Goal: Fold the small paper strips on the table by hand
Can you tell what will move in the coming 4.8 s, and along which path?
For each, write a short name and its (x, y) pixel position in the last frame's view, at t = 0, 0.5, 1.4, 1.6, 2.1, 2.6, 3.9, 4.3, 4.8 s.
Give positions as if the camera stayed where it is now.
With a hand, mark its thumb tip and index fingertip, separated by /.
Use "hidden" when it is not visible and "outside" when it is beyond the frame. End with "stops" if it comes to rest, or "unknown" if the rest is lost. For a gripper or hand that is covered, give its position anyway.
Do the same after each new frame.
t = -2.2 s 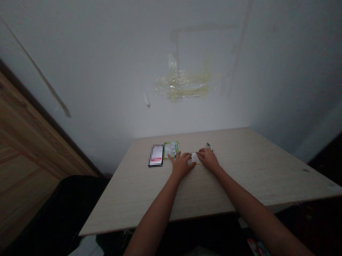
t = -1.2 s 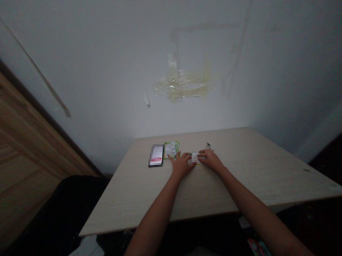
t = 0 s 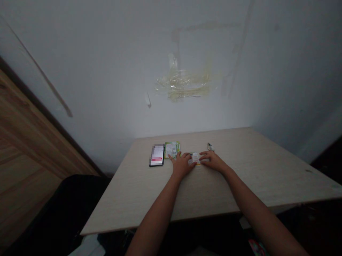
right hand: (202, 162)/(200, 161) (201, 159)/(199, 160) (199, 155)/(197, 154) (199, 155)/(196, 153) (199, 155)/(197, 153) (199, 156)/(198, 155) (202, 165)/(199, 159) (202, 161)/(200, 161) (201, 158)/(199, 158)

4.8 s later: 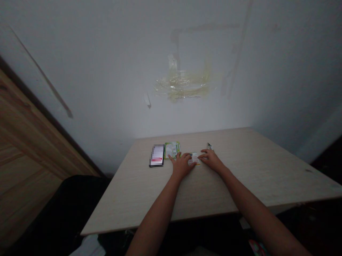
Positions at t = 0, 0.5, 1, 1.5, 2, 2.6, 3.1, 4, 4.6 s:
right hand: (200, 158)/(199, 158) (200, 155)/(198, 154) (199, 154)/(197, 152) (200, 156)/(198, 154) (199, 157)/(198, 155) (200, 163)/(199, 158) (201, 165)/(199, 159) (201, 160)/(200, 161) (200, 156)/(198, 156)

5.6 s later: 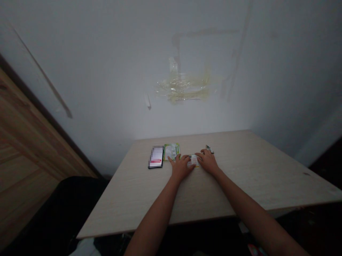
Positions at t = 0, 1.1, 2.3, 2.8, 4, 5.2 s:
right hand: (198, 158)/(196, 154) (199, 163)/(197, 158) (200, 163)/(199, 164) (198, 158)/(197, 157) (197, 166)/(194, 159) (196, 166)/(195, 162)

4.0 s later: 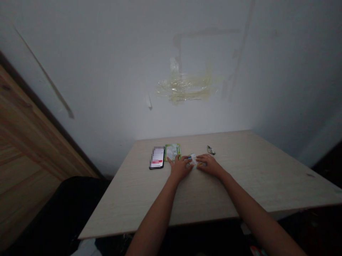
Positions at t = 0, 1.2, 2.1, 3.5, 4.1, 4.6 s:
right hand: (198, 166)/(196, 160) (197, 167)/(196, 163) (198, 163)/(195, 159) (200, 165)/(197, 164) (201, 161)/(199, 159) (201, 159)/(199, 155)

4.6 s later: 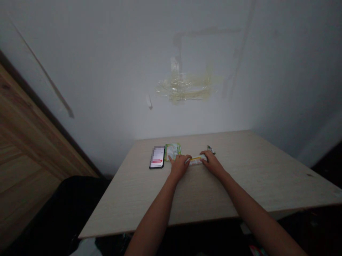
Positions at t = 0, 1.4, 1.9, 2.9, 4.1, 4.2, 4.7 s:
left hand: (189, 161)/(191, 159) (196, 166)/(196, 166) (193, 165)/(194, 164) (193, 166)/(196, 165) (193, 165)/(194, 161) stops
right hand: (201, 159)/(200, 155) (199, 160)/(196, 157) stops

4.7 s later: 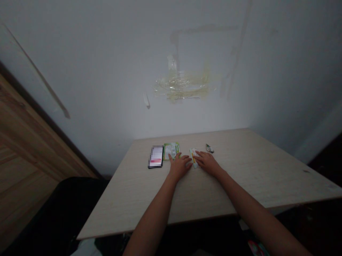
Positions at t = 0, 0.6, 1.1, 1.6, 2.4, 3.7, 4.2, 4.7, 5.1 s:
right hand: (197, 161)/(193, 157) (197, 161)/(193, 157) (197, 161)/(193, 157) (197, 161)/(193, 157) (198, 161)/(197, 159) (204, 166)/(200, 162) (202, 164)/(202, 164) (201, 160)/(201, 159) (201, 158)/(199, 157)

